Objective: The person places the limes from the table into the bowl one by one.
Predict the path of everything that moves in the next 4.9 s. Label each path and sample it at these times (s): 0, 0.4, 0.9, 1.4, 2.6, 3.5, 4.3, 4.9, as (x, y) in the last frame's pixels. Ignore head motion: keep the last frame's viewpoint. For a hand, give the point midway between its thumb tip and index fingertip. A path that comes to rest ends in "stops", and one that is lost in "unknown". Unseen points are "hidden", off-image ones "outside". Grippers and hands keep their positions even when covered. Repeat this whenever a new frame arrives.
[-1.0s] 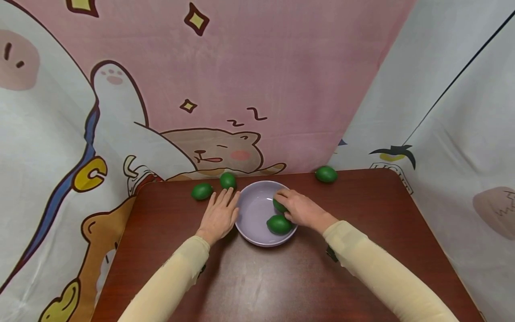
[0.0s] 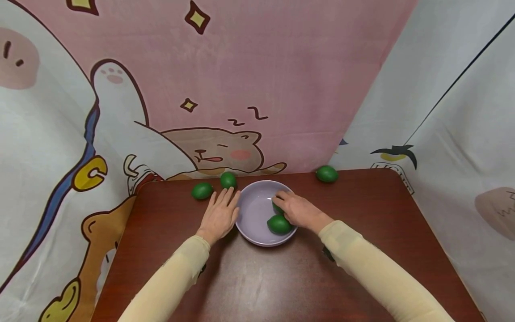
right hand: (284, 206) (283, 206) (283, 207) (283, 208) (285, 209) (293, 200) (311, 188) (322, 185)

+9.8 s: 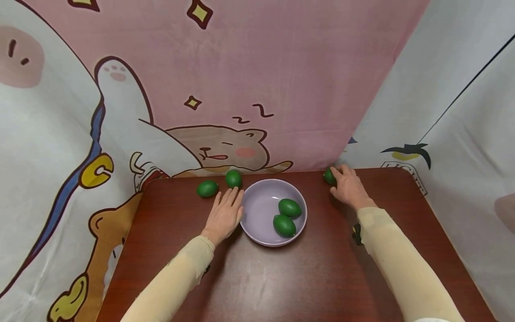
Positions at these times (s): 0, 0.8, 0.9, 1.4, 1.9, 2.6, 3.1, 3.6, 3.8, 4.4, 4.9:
green lime: (333, 177) (333, 180) (333, 181) (335, 182) (336, 183) (337, 183) (332, 183) (327, 183) (323, 182) (311, 184) (305, 185)
right hand: (338, 177) (338, 179) (339, 179) (340, 180) (341, 182) (341, 182) (336, 181) (330, 179) (325, 179) (313, 182) (307, 184)

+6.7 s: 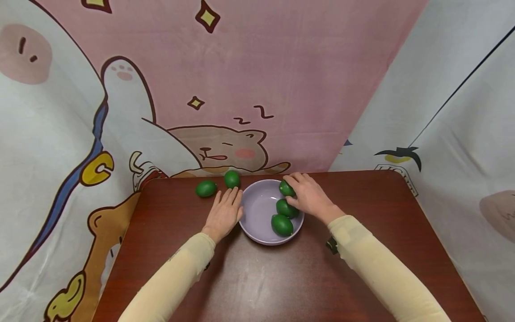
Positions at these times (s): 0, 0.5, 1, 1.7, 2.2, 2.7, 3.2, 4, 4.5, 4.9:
green lime: (289, 188) (283, 191) (279, 192) (275, 192) (273, 193) (272, 193) (271, 193) (269, 195) stops
right hand: (290, 187) (286, 190) (283, 192) (278, 191) (277, 192) (275, 193) (274, 193) (272, 196) stops

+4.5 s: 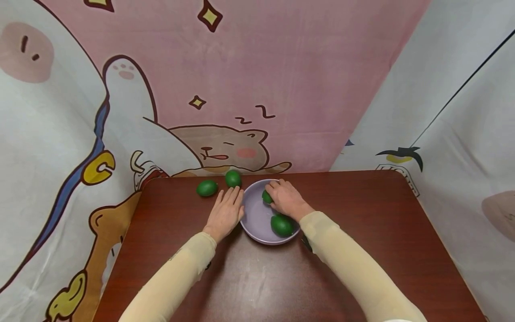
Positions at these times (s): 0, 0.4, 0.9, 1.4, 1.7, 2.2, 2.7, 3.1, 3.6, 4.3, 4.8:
right hand: (274, 197) (274, 199) (274, 199) (274, 199) (274, 199) (273, 199) (273, 199) (273, 199) (276, 197) (284, 192) (290, 191)

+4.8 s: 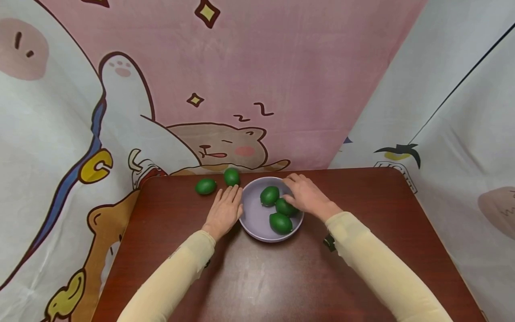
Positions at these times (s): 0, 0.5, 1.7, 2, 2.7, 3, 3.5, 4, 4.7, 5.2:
left hand: (247, 197) (247, 197) (247, 197) (247, 197) (247, 197) (247, 197) (247, 197) (246, 197) (234, 198) (226, 197)
right hand: (288, 189) (294, 189) (302, 194) stops

